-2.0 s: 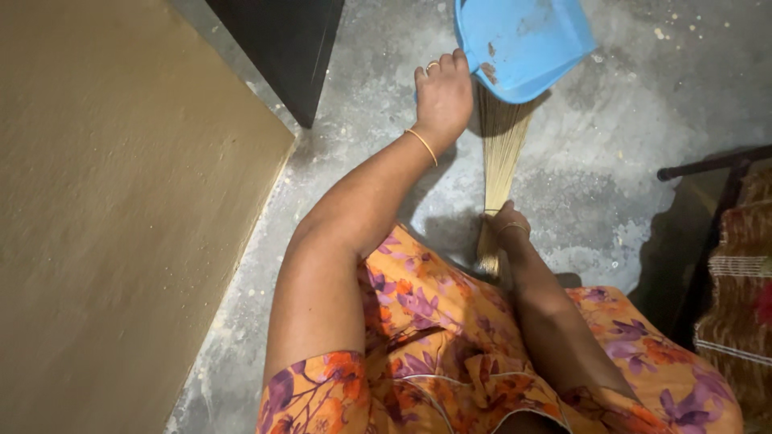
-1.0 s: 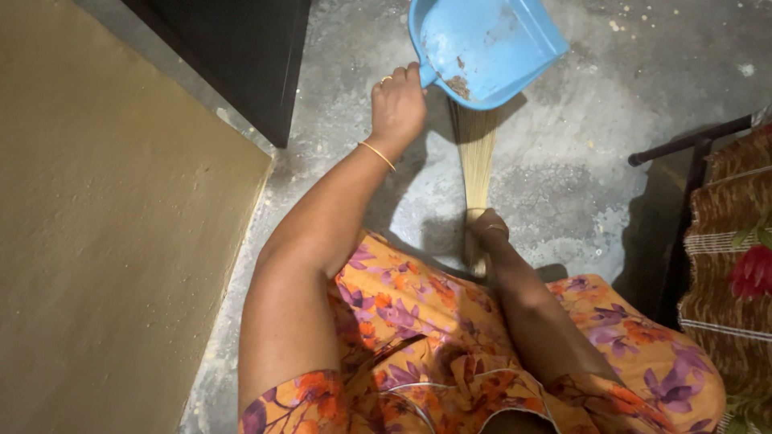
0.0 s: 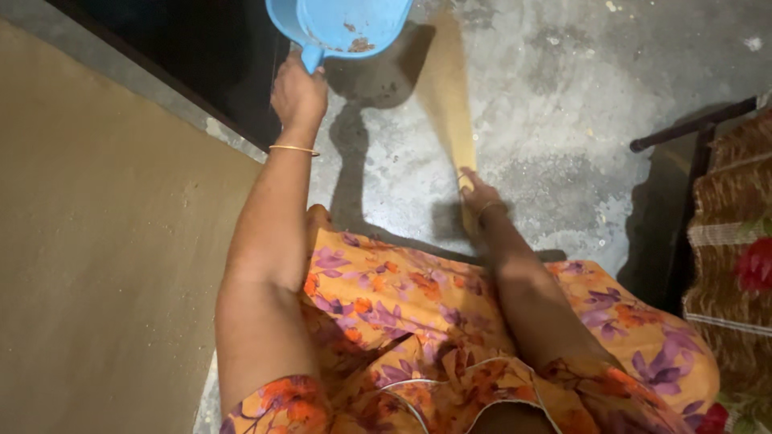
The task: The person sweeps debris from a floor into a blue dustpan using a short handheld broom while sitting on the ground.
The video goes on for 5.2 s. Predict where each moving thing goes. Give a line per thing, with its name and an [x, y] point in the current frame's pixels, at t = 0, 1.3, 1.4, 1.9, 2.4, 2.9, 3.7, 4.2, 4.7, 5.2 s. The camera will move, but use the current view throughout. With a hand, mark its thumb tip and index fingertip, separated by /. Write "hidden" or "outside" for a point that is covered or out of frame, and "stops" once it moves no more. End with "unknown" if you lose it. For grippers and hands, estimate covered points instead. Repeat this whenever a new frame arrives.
blue plastic dustpan: [339, 17] [376, 8] [383, 7] [417, 16] [434, 24] [407, 25] [407, 22] [382, 19] [409, 20] [416, 24]
short straw broom: [455, 123] [578, 144] [610, 159] [566, 147] [519, 165] [572, 170] [564, 118] [601, 176] [579, 180] [519, 167]
left hand: [319, 70]/[298, 54] [349, 63]/[331, 38] [349, 65]/[330, 38] [362, 76]/[350, 50] [376, 78]/[365, 52] [351, 86]/[338, 62] [352, 84]/[339, 61] [337, 89]/[319, 66] [350, 88]/[337, 62] [355, 91]/[343, 69]
right hand: [464, 190]/[463, 169] [538, 200]/[578, 188] [550, 210]/[594, 204] [533, 192]/[569, 181] [466, 179]/[480, 181] [519, 200]/[537, 207] [522, 150]/[543, 144] [560, 216]/[590, 215] [545, 216]/[557, 218] [470, 203]/[499, 202]

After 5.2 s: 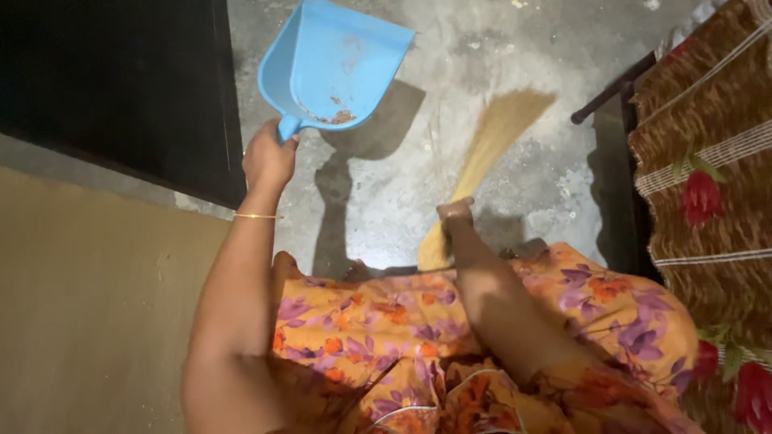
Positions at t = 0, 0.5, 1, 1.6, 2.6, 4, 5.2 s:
blue plastic dustpan: [335, 66] [314, 50] [297, 54] [265, 64] [279, 77] [263, 77] [293, 55]
short straw broom: [478, 166] [439, 82] [406, 129] [472, 69] [442, 97] [426, 130] [433, 158]
left hand: [296, 137]/[282, 121] [293, 127]/[275, 113] [281, 130]/[262, 119] [261, 121]/[234, 109] [261, 114]/[237, 99] [252, 137]/[232, 123] [284, 113]/[264, 98]
right hand: [441, 211]/[469, 203] [435, 144]/[458, 102] [438, 167]/[418, 146] [459, 75]/[478, 47] [411, 133]/[428, 109] [446, 185]/[440, 160] [467, 208]/[458, 196]

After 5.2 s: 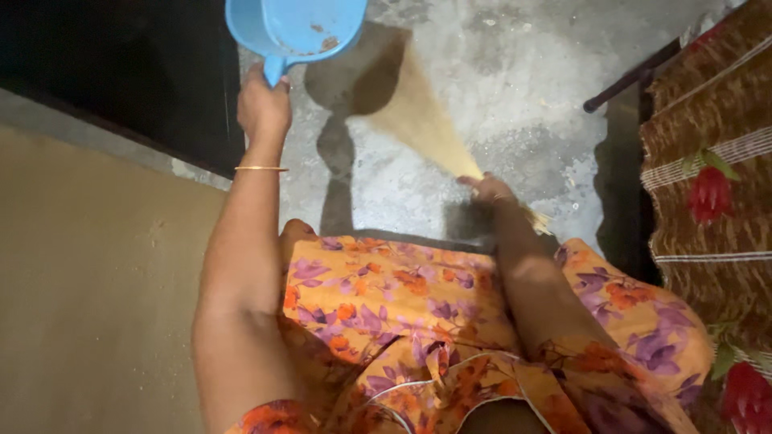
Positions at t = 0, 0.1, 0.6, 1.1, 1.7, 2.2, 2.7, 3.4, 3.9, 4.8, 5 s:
blue plastic dustpan: [297, 18] [294, 17] [307, 16] [290, 26] [280, 22] [299, 23] [301, 19] [303, 24] [249, 35] [288, 40] [282, 57]
short straw broom: [437, 139] [466, 121] [407, 126] [389, 162] [508, 105] [521, 111] [504, 117] [424, 122] [340, 177] [372, 165] [357, 195]
left hand: [285, 80]/[264, 63] [281, 82]/[258, 66] [292, 75]/[272, 59] [278, 82]/[255, 65] [265, 94]/[243, 79] [277, 96]/[258, 79] [279, 91]/[257, 73] [279, 95]/[259, 77] [246, 95]/[228, 86] [267, 94]/[246, 80] [258, 102]/[236, 87]
right hand: [468, 192]/[459, 179] [489, 184]/[479, 166] [436, 183]/[422, 168] [431, 204]/[413, 195] [494, 166]/[498, 145] [492, 152]/[505, 132] [477, 154]/[489, 137] [410, 165]/[416, 143] [390, 217]/[371, 203] [405, 203]/[388, 185] [414, 227]/[391, 217]

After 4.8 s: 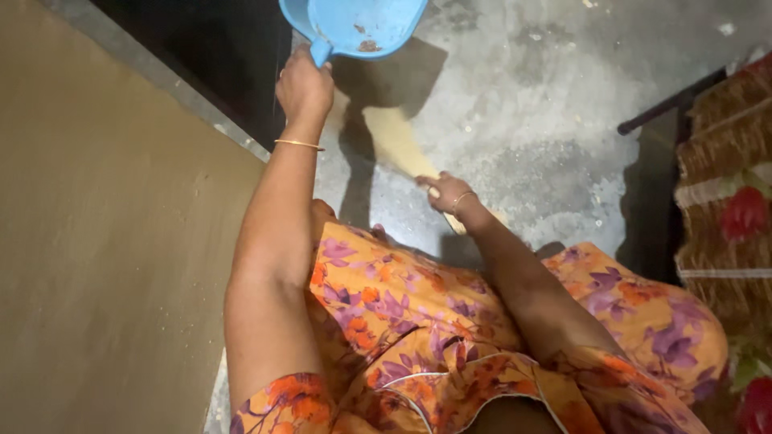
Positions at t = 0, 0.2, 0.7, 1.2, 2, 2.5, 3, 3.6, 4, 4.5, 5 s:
blue plastic dustpan: [353, 17] [346, 32] [299, 57] outside outside [303, 5] outside outside outside outside outside
short straw broom: [407, 154] [388, 181] [477, 137] [385, 158] [470, 106] [440, 96] [370, 135] [459, 74] [364, 93] [374, 42] [359, 3]
left hand: [325, 66]/[307, 50] [317, 72]/[298, 55] [276, 82]/[255, 71] [319, 51]/[297, 33] [307, 40]/[289, 19] [274, 54]/[252, 36] [289, 28]/[267, 7] outside outside outside outside
right hand: [433, 195]/[419, 176] [439, 219]/[417, 207] [477, 188]/[480, 170] [423, 201]/[407, 187] [470, 166]/[470, 141] [451, 158]/[447, 135] [413, 181]/[396, 167] [449, 130]/[450, 113] [389, 132]/[377, 118] [383, 84]/[377, 65] [359, 31]/[356, 12]

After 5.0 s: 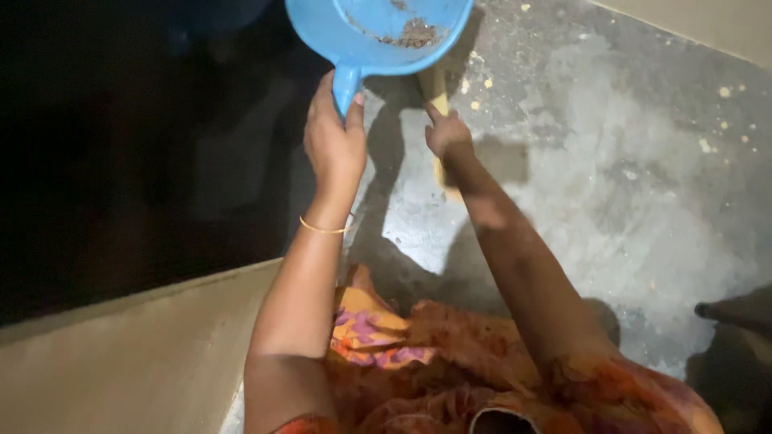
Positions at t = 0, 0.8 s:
blue plastic dustpan: [379, 20] [422, 26]
short straw broom: [437, 96] [495, 96]
left hand: [358, 97]/[335, 71] [384, 111]/[364, 85]
right hand: [429, 127]/[430, 104] [482, 146]/[482, 124]

